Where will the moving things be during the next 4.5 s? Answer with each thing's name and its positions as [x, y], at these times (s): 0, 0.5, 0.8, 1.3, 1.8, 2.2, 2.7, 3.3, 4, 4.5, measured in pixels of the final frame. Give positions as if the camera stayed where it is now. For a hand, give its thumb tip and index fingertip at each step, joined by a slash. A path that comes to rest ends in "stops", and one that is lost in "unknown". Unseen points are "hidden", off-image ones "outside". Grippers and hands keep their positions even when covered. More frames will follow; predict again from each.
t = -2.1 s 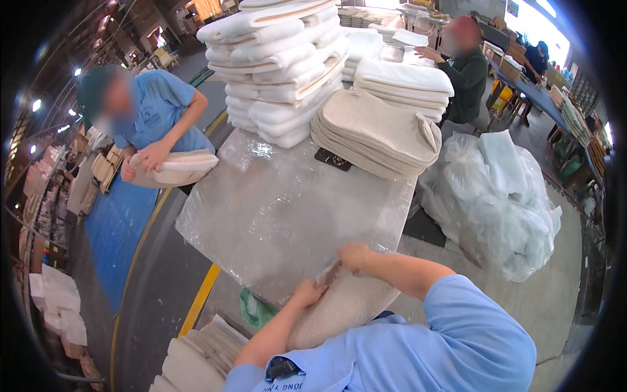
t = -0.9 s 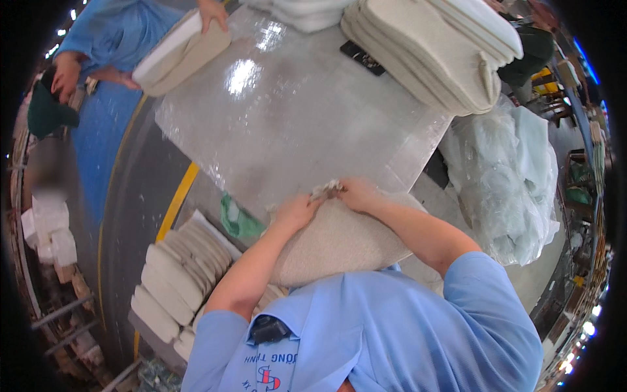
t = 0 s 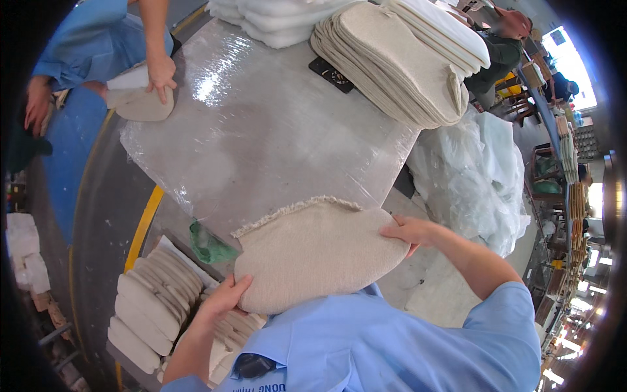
cushion in beige fabric cover: [318, 255] [320, 257] [310, 244] [310, 244] [305, 201] [307, 192] [303, 189] [321, 198] [333, 205] [326, 200]
left hand: [251, 278]/[244, 279] [248, 258]/[252, 266] [242, 248]/[249, 256] [236, 235]/[234, 233] [211, 122]/[242, 110] [313, 200]/[309, 189] [293, 187]/[299, 178] [306, 203]/[312, 192] [348, 140]/[338, 115] [326, 108]/[317, 117]
right hand: [381, 230]/[390, 226] [360, 215]/[371, 219] [354, 202]/[355, 209] [366, 203]/[366, 205] [357, 268]/[378, 235] [325, 279]/[340, 234] [327, 175]/[297, 172] [332, 203]/[335, 178] [371, 110]/[362, 106] [332, 102]/[337, 99]

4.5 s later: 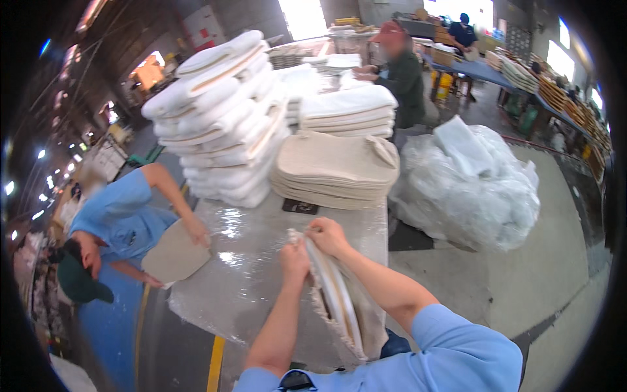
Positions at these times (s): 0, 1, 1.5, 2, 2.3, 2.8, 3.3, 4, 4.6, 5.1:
cushion in beige fabric cover: [338, 296] [327, 291] [330, 288] [328, 287] [330, 286] [324, 290] [322, 295] [326, 284] stops
left hand: [301, 237]/[301, 245] [283, 230]/[286, 229] [296, 225]/[308, 221] [294, 227]/[305, 223] [295, 229]/[306, 227] [319, 204]/[323, 224] [323, 220]/[320, 232] [306, 220]/[326, 232] [300, 221]/[314, 221] [294, 207]/[302, 203]
right hand: [304, 230]/[307, 226] [303, 240]/[297, 237] [302, 233]/[293, 227] [296, 234]/[290, 230] [296, 232]/[291, 229] [299, 245]/[297, 241] [309, 255]/[297, 252] [320, 255]/[311, 250] [317, 229]/[310, 228] [316, 199]/[302, 192]

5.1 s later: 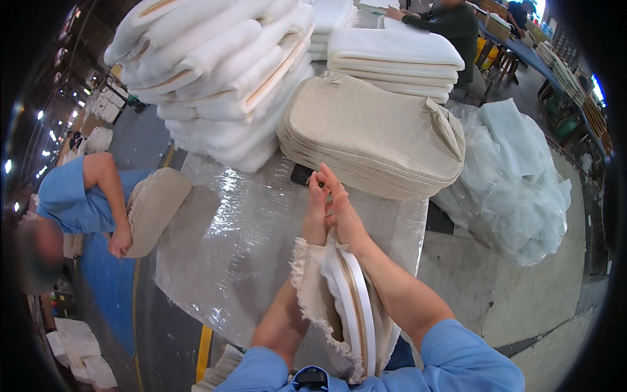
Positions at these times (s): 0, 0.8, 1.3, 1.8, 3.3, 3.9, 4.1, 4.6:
cushion in beige fabric cover: [345, 306] [355, 304] [344, 311] [337, 314] [338, 313] [332, 320] [333, 313] [334, 315]
left hand: [308, 188]/[319, 175] [332, 240]/[326, 233] [357, 185]/[360, 189] [376, 233]/[379, 219] [315, 227]/[324, 222] [248, 321]/[249, 305] [295, 365]/[278, 335] [333, 384]/[313, 347]
right hand: [346, 193]/[323, 168] [334, 233]/[321, 223] [313, 246]/[312, 241] [318, 264]/[314, 259] [318, 259]/[315, 253] [441, 289]/[417, 279] [426, 217]/[396, 219] [363, 206]/[346, 199]

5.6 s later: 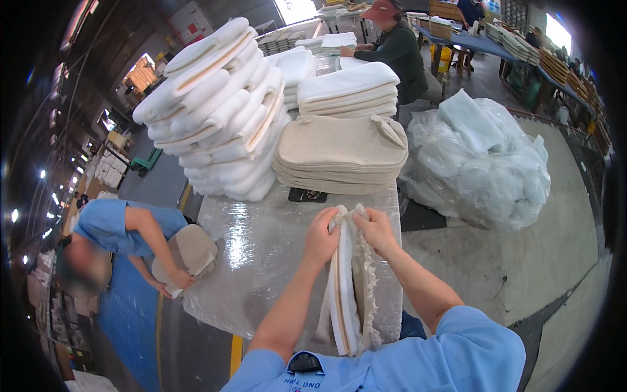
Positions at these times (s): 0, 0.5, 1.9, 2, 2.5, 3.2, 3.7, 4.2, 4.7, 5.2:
cushion in beige fabric cover: [350, 282] [352, 282] [347, 278] [350, 277] [341, 254] [348, 263] [349, 273] [324, 308] [319, 318] [339, 301]
left hand: [335, 226]/[335, 209] [334, 216]/[331, 217] [335, 223]/[332, 218] [335, 221]/[333, 218] [285, 229]/[287, 193] [352, 280]/[316, 222] [350, 300]/[315, 247] [314, 351]/[279, 312] [279, 369]/[261, 344] [308, 342]/[291, 321]
right hand: [354, 216]/[352, 221] [349, 194]/[339, 202] [352, 202]/[344, 213] [348, 196]/[338, 208] [313, 177]/[309, 187] [337, 177]/[316, 173] [326, 190]/[323, 205] [333, 269]/[327, 267] [383, 250]/[377, 265] [384, 237]/[371, 253]

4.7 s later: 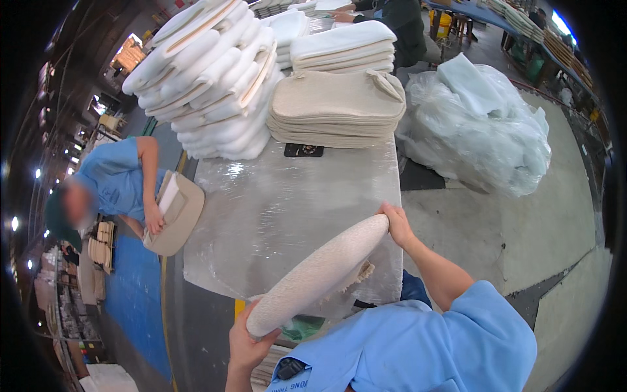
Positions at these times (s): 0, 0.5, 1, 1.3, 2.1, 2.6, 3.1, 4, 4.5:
cushion in beige fabric cover: [318, 274] [339, 256] [346, 256] [354, 271] [361, 281] [360, 283] [358, 281] [325, 253] [414, 244]
left hand: [279, 330]/[260, 304] [308, 301]/[291, 279] [328, 300]/[315, 278] [329, 279]/[336, 269] [346, 259]/[338, 256] [345, 247]/[343, 250] [333, 256]/[328, 257] [312, 261]/[302, 246] [383, 229]/[375, 223]
right hand: [383, 204]/[377, 220] [384, 191]/[370, 207] [395, 206]/[380, 221] [401, 223]/[392, 232] [369, 237]/[375, 232] [364, 244]/[369, 242] [357, 242]/[364, 239] [343, 230]/[343, 230] [409, 231]/[388, 230]

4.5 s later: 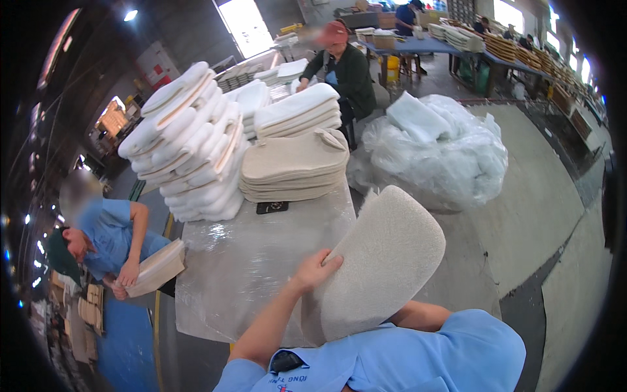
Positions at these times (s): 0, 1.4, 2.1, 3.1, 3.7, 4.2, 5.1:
cushion in beige fabric cover: [377, 267] [358, 284] [365, 288] [368, 299] [382, 305] [357, 316] [350, 313]
left hand: [340, 255]/[336, 254] [343, 276]/[330, 275] [350, 270]/[343, 269] [353, 271]/[349, 267] [367, 262]/[363, 261] [333, 301]/[324, 300] [325, 296]/[317, 301]
right hand: [372, 258]/[355, 262] [379, 267]/[375, 266] [385, 268]/[376, 264] [376, 285]/[369, 283] [380, 277]/[375, 277] [382, 293]/[377, 292] [348, 285]/[350, 280]

